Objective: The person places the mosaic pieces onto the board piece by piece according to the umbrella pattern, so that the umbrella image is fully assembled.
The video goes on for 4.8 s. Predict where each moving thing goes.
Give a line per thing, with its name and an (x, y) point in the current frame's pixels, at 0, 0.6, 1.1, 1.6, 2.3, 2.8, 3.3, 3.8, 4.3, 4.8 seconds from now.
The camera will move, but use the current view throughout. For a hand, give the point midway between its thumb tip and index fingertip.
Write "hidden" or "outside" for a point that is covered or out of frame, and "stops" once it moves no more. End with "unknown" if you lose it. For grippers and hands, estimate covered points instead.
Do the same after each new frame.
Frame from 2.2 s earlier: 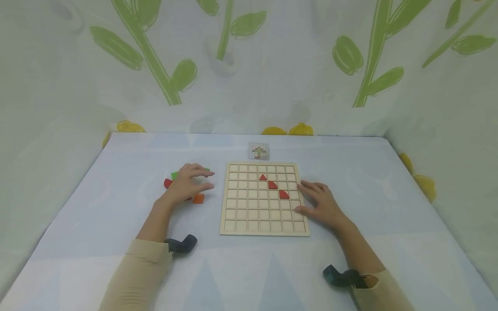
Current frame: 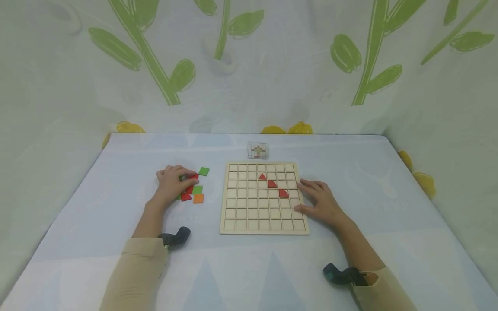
red quarter-circle tile: (194, 176) (203, 177) (212, 179) (223, 180) (237, 179) (247, 181) (252, 182) stops
left hand: (194, 178) (204, 181) (212, 182) (225, 182) (239, 181) (250, 183) (255, 184) (254, 183) (252, 185) (250, 185)

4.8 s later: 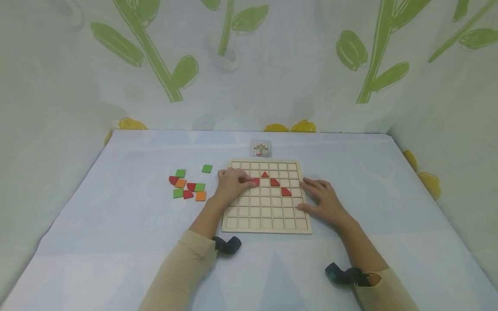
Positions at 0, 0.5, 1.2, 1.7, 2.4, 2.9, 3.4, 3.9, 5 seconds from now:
left hand: (252, 184) (254, 183) (253, 186) (251, 189) (236, 192) (219, 188) (200, 185) (185, 182) (170, 180)

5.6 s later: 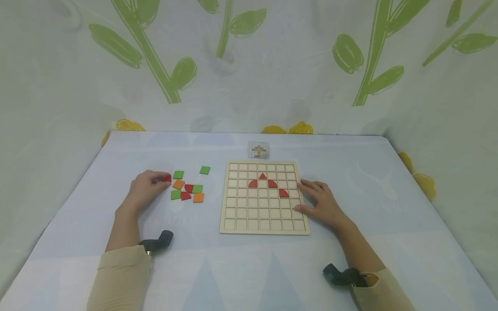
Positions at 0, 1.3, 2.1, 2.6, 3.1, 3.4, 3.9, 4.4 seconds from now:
red quarter-circle tile: (167, 178) (182, 175) (204, 181) (219, 183) (232, 184) (237, 186) (241, 190) (243, 192)
left hand: (166, 180) (182, 178) (205, 183) (220, 185) (233, 187) (239, 189) (242, 192) (244, 193)

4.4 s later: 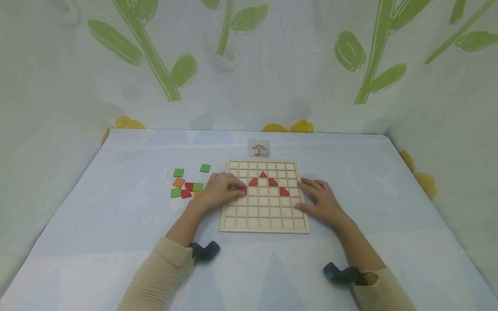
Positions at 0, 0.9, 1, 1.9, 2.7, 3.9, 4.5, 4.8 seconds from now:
red quarter-circle tile: (186, 194) (186, 194) (186, 194) (186, 194) (186, 194) (187, 197) (187, 204) (192, 209)
left hand: (244, 191) (242, 192) (242, 193) (225, 198) (199, 195) (184, 198) (186, 206) (189, 210)

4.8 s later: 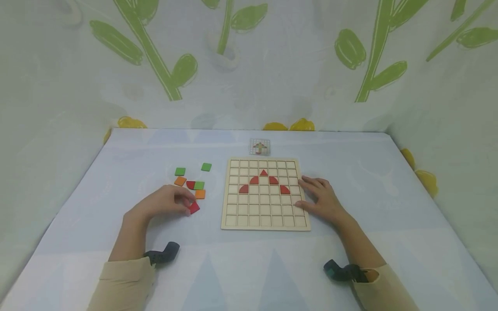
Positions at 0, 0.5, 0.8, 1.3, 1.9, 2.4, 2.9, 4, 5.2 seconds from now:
red quarter-circle tile: (194, 207) (202, 209) (205, 210) (212, 212) (221, 212) (232, 216) (242, 218) (252, 220) (255, 221)
left hand: (190, 209) (201, 210) (203, 212) (212, 215) (222, 216) (233, 220) (245, 221) (251, 221) (255, 221)

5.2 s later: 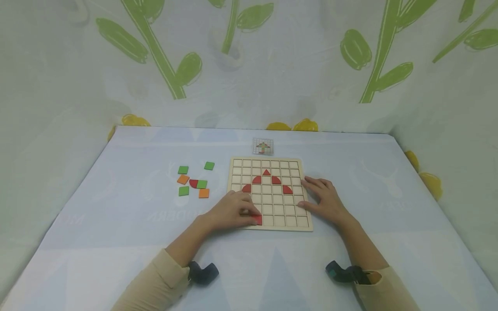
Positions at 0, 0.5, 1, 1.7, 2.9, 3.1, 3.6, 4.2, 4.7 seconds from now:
left hand: (257, 221) (252, 219) (243, 216) (224, 204) (193, 184) (193, 184) (193, 189) (192, 195) (194, 194)

